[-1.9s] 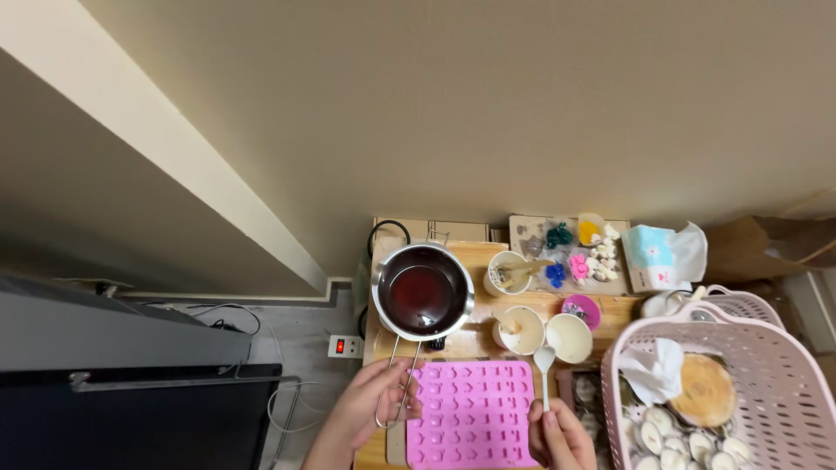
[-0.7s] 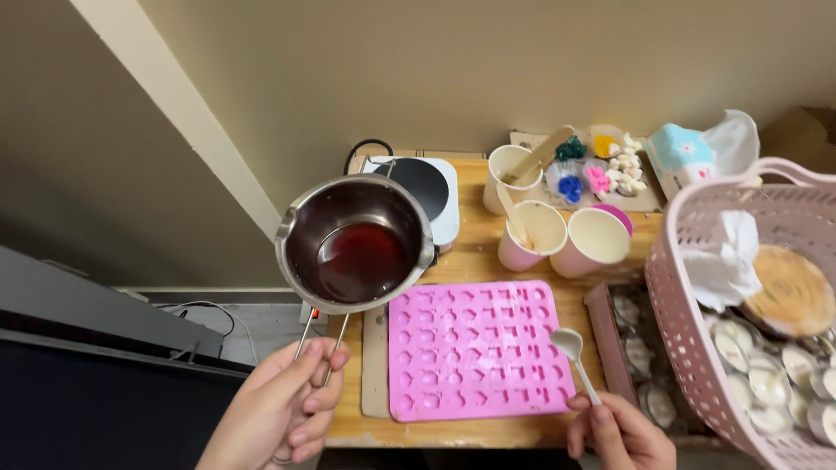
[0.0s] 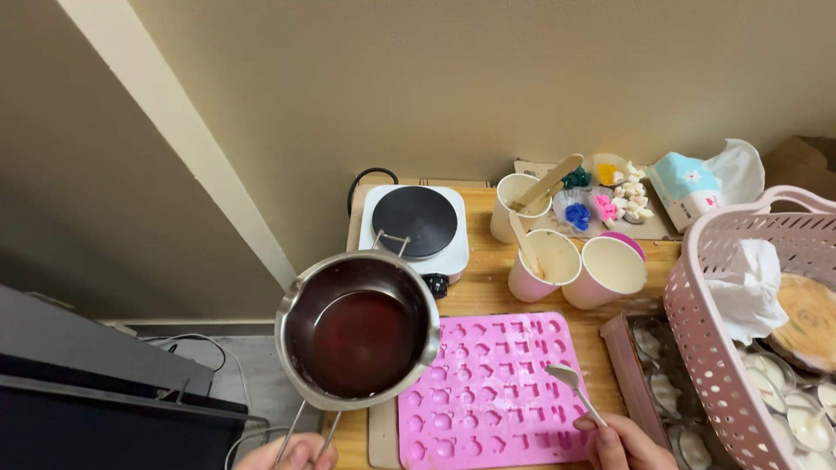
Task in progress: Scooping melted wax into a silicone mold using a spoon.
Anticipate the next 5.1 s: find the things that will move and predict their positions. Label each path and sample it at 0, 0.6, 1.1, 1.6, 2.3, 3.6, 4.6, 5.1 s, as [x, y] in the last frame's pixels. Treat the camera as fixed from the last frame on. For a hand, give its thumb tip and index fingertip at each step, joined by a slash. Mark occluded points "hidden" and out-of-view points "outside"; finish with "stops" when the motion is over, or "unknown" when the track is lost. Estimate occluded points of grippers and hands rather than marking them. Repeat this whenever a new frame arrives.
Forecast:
steel melting pot with wire handle: [353, 306] [347, 328] [340, 321] [325, 343] [297, 354] [282, 369] [278, 372] [274, 373]
small white plastic spoon: [581, 396] [527, 357] [489, 330] [478, 343] [467, 338] [493, 333] [290, 387] [275, 380]
pink silicone mold: [492, 389] [492, 389] [492, 389] [492, 389] [492, 389] [404, 380] [388, 390] [388, 390]
right hand: [602, 428]/[585, 423] [558, 385]/[554, 371] [524, 362]/[520, 353] [512, 371]/[503, 373] [493, 364]/[486, 362] [472, 374]/[494, 364] [333, 402]/[326, 392] [311, 392]/[311, 386]

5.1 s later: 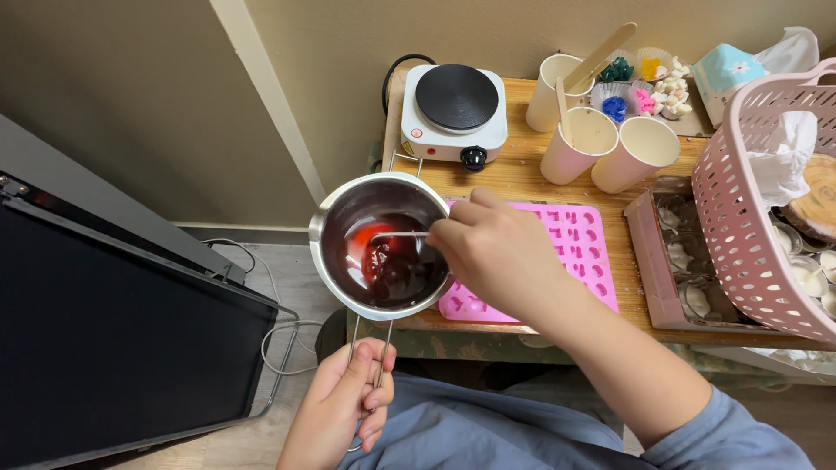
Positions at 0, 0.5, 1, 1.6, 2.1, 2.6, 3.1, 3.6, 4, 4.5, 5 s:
steel melting pot with wire handle: [384, 245] [385, 246] [387, 245] [388, 245] [386, 240] [383, 237] [383, 238] [385, 238] [378, 234] [369, 233] [372, 233]
small white plastic spoon: [402, 235] [402, 238] [404, 242] [411, 235] [446, 258] [433, 249] [453, 244] [460, 238] [500, 241] [508, 292] [506, 296]
right hand: [442, 252]/[443, 244] [445, 258]/[446, 251] [443, 251]/[454, 250] [457, 250]/[465, 249] [483, 233]/[499, 240] [473, 226]/[488, 243] [500, 220]/[512, 246] [510, 216]/[521, 242] [553, 221]/[559, 248] [557, 276]/[563, 300] [550, 280]/[556, 299]

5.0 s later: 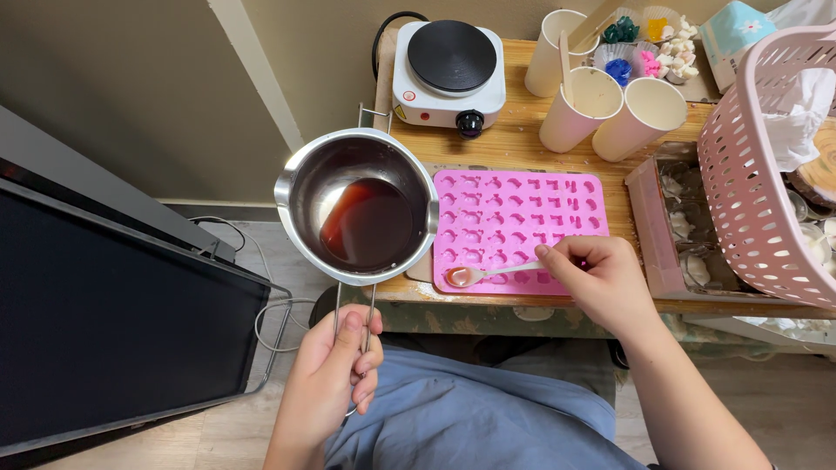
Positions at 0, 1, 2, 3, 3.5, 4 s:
small white plastic spoon: [496, 272] [490, 264] [492, 268] [433, 218] [438, 213] [463, 212]
right hand: [542, 254]/[548, 274] [528, 241]/[544, 256] [534, 254]/[551, 266] [469, 197]/[483, 215] [478, 190]/[489, 209] [522, 180]/[525, 204]

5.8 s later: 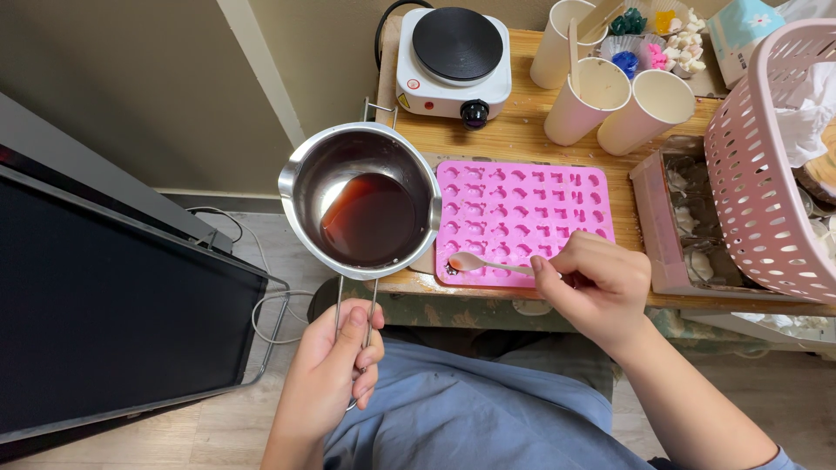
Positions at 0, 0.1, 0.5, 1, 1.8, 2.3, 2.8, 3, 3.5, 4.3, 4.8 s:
small white plastic spoon: [494, 265] [494, 265] [493, 265] [527, 234] [430, 208] [427, 214] [440, 206] [447, 201] [453, 199] [496, 233] [496, 237]
right hand: [537, 258]/[551, 275] [537, 259]/[552, 276] [538, 259]/[554, 275] [587, 218]/[589, 243] [471, 195]/[482, 207] [471, 187]/[476, 207] [491, 173]/[493, 201] [499, 169]/[502, 196] [506, 168]/[509, 194] [548, 208]/[550, 232] [545, 213]/[547, 235]

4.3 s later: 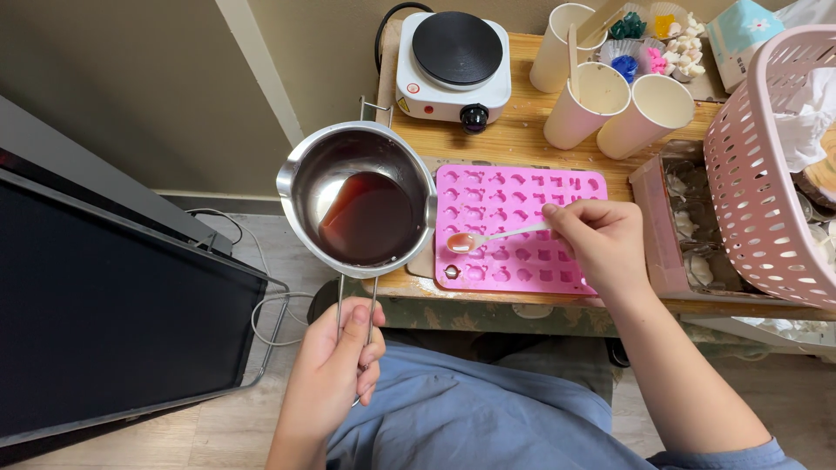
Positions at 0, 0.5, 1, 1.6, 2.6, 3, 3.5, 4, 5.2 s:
small white plastic spoon: [498, 235] [497, 239] [497, 237] [494, 236] [477, 247] [472, 256] [500, 238] [463, 206] [422, 217]
right hand: [550, 210]/[551, 234] [546, 215]/[548, 237] [543, 214]/[548, 229] [539, 209]/[548, 228] [507, 245]/[529, 258] [496, 269]/[521, 283] [548, 235]/[564, 247] [519, 195]/[524, 213] [466, 184]/[470, 209]

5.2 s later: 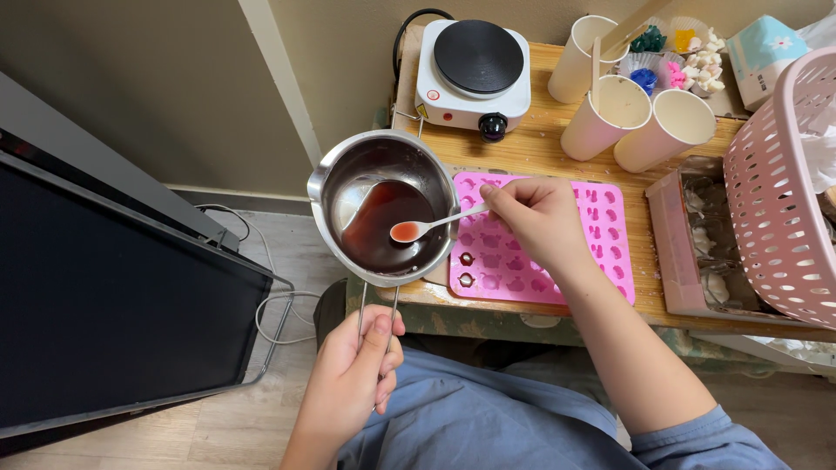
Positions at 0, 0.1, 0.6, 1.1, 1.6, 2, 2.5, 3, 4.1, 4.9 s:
steel melting pot with wire handle: [384, 208] [384, 208] [381, 206] [377, 206] [367, 203] [369, 204] [370, 204] [370, 203] [371, 206] [378, 207]
small white plastic spoon: [439, 222] [439, 222] [452, 213] [477, 203] [520, 224] [513, 230] [512, 229] [511, 228] [494, 241] [497, 205]
right hand: [485, 191]/[487, 215] [486, 190]/[489, 214] [502, 180]/[503, 208] [533, 171]/[535, 202] [572, 200]/[572, 226] [565, 207]/[567, 229] [561, 204]/[564, 223] [556, 203]/[561, 216] [523, 246]/[547, 258] [555, 191]/[566, 212]

